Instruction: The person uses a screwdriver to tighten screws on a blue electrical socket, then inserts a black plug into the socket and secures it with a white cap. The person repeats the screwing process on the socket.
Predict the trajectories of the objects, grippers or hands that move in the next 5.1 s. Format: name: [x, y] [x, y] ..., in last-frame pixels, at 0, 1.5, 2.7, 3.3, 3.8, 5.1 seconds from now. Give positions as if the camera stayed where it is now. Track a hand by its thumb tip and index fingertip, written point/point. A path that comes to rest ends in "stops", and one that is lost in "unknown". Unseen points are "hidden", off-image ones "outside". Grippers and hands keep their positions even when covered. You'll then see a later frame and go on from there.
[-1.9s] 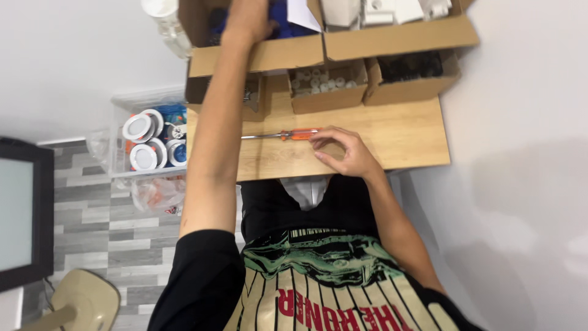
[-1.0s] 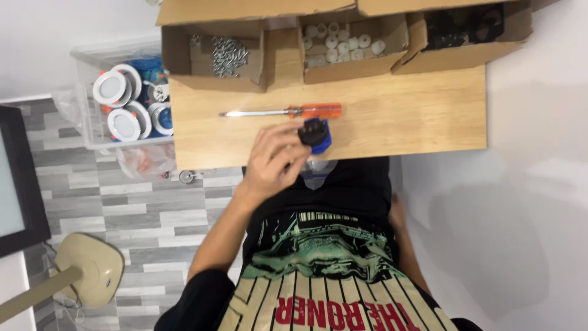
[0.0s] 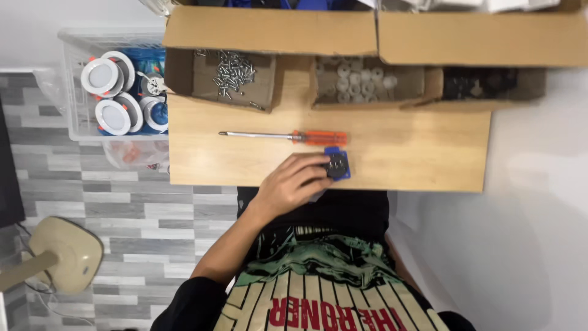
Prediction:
blue socket with black core: [336, 165] [344, 173] stops
black square gasket: hidden hidden [477, 136] [377, 166] [348, 190] [343, 174]
left hand: [331, 189]/[331, 189] [341, 195]/[334, 178] [340, 197]/[336, 182] [359, 203]/[361, 201] [343, 204]/[348, 209] [334, 185]/[340, 186]
right hand: [372, 203]/[380, 189] [449, 86]/[465, 90] [500, 141]/[505, 137] [397, 179]/[403, 169] [367, 202]/[366, 193] [358, 183]/[356, 178]

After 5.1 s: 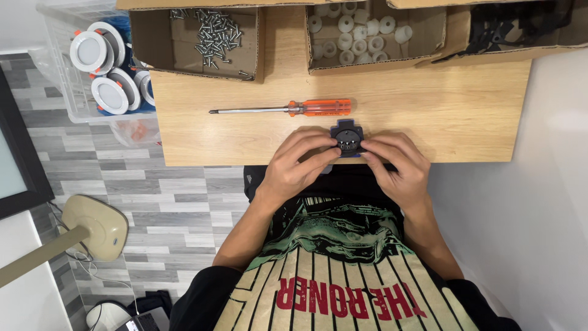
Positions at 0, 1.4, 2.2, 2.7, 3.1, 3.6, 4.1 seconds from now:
blue socket with black core: [347, 139] [348, 139] [346, 143] [345, 144] [343, 142] [341, 146] [347, 151]
black square gasket: [347, 141] [348, 141] [346, 145] [345, 145] [343, 143] [341, 148] [345, 153]
left hand: [337, 155]/[343, 156] [333, 159]/[337, 162] [343, 173]/[339, 152] [347, 163]/[340, 137] [345, 160]/[336, 137] [341, 160]/[339, 140] [337, 154]/[338, 145]
right hand: [366, 151]/[363, 145] [368, 154]/[357, 158] [365, 159]/[357, 161] [362, 160]/[357, 163] [372, 149]/[369, 143] [356, 142]/[353, 141] [362, 151]/[364, 147]

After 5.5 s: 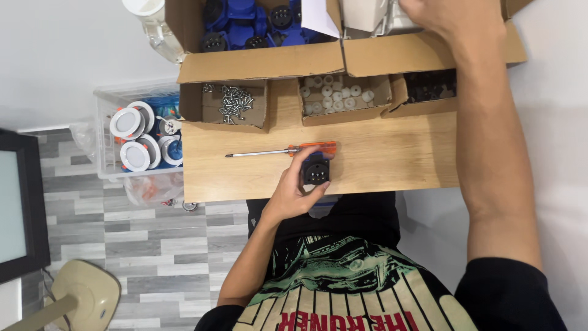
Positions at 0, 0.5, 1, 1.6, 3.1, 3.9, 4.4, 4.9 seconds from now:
blue socket with black core: [316, 169] [311, 169] [288, 179] [311, 175] [324, 171] stops
black square gasket: [316, 170] [311, 171] [290, 180] hidden hidden hidden hidden hidden
white socket housing: hidden [434, 21] [339, 171] [328, 172] [327, 173] [315, 183] stops
left hand: [329, 188]/[321, 152] [301, 183]/[310, 150] [285, 197]/[275, 159] [322, 197]/[311, 171] [334, 187]/[333, 176] [337, 196]/[329, 179] stops

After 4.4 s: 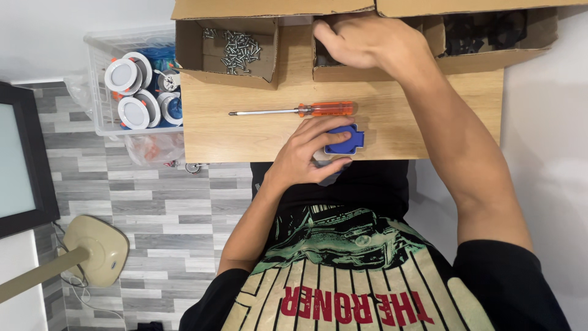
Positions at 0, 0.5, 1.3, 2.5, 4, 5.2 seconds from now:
orange-handled screwdriver: [299, 110] [299, 110] [299, 110] [299, 110] [298, 108] [275, 37]
blue socket with black core: [343, 140] [347, 138] [344, 135] [340, 141] [317, 158] [324, 144]
white socket housing: [333, 151] [334, 150] [334, 143] [344, 134] [326, 144] [315, 151]
white round cap: hidden hidden [382, 133] [360, 142] hidden hidden
left hand: [353, 164]/[350, 143] [354, 163]/[352, 142] [351, 158]/[349, 123] [351, 161]/[340, 130] [330, 173]/[318, 146] [339, 167]/[323, 132]
right hand: [320, 29]/[353, 63] [325, 53]/[348, 60] [381, 144]/[382, 126] [360, 151]/[363, 140] [331, 119]/[328, 93] [298, 43]/[296, 30]

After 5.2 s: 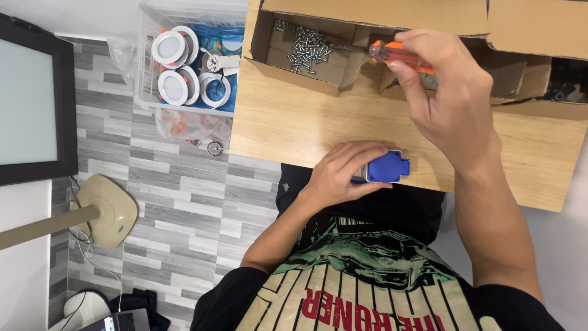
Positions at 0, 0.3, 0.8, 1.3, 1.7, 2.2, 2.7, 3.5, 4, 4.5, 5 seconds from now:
orange-handled screwdriver: [375, 52] [392, 55] [481, 109] [483, 162] [482, 175] [483, 183] [483, 183] [587, 157] [533, 150] [512, 147] [504, 154]
small metal screw: hidden hidden [348, 74] [352, 133] [351, 150] [356, 159] [357, 163] [459, 158] [460, 159] hidden hidden
left hand: [393, 192]/[386, 154] [391, 189]/[385, 152] [369, 178]/[359, 139] [354, 153]/[351, 131] [351, 158]/[350, 149] [358, 166]/[356, 160] [359, 169]/[357, 163] [394, 186]/[387, 159] [392, 184]/[388, 160] stops
right hand: [400, 63]/[405, 51] [422, 66]/[438, 47] [559, 134]/[570, 105] [562, 185]/[578, 171] [564, 198]/[577, 183] [567, 207]/[577, 185] [558, 207]/[581, 188] outside [516, 152]/[543, 95] [430, 165]/[486, 101] [462, 162]/[482, 126]

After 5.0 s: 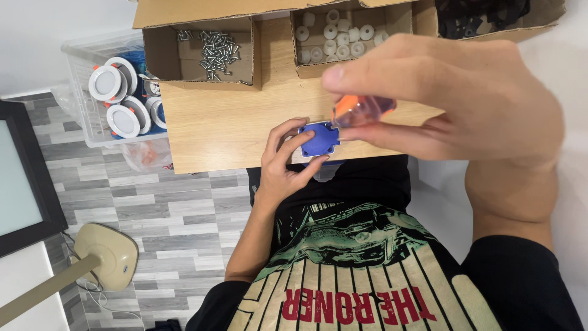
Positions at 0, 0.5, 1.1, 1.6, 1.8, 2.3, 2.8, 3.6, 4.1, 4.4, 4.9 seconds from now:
orange-handled screwdriver: [351, 112] [347, 117] [351, 118] [356, 139] [348, 131] [343, 138] [342, 119] [337, 128] [352, 128] [344, 124] [338, 130]
right hand: [346, 127]/[339, 88] [346, 133]/[332, 100] [307, 131]/[332, 85] [380, 143]/[325, 125] [340, 152]/[327, 104] [335, 135]/[317, 114] [323, 142]/[323, 89] [323, 148]/[307, 110] [359, 143]/[322, 113] [327, 147]/[320, 106] [342, 146]/[304, 119]

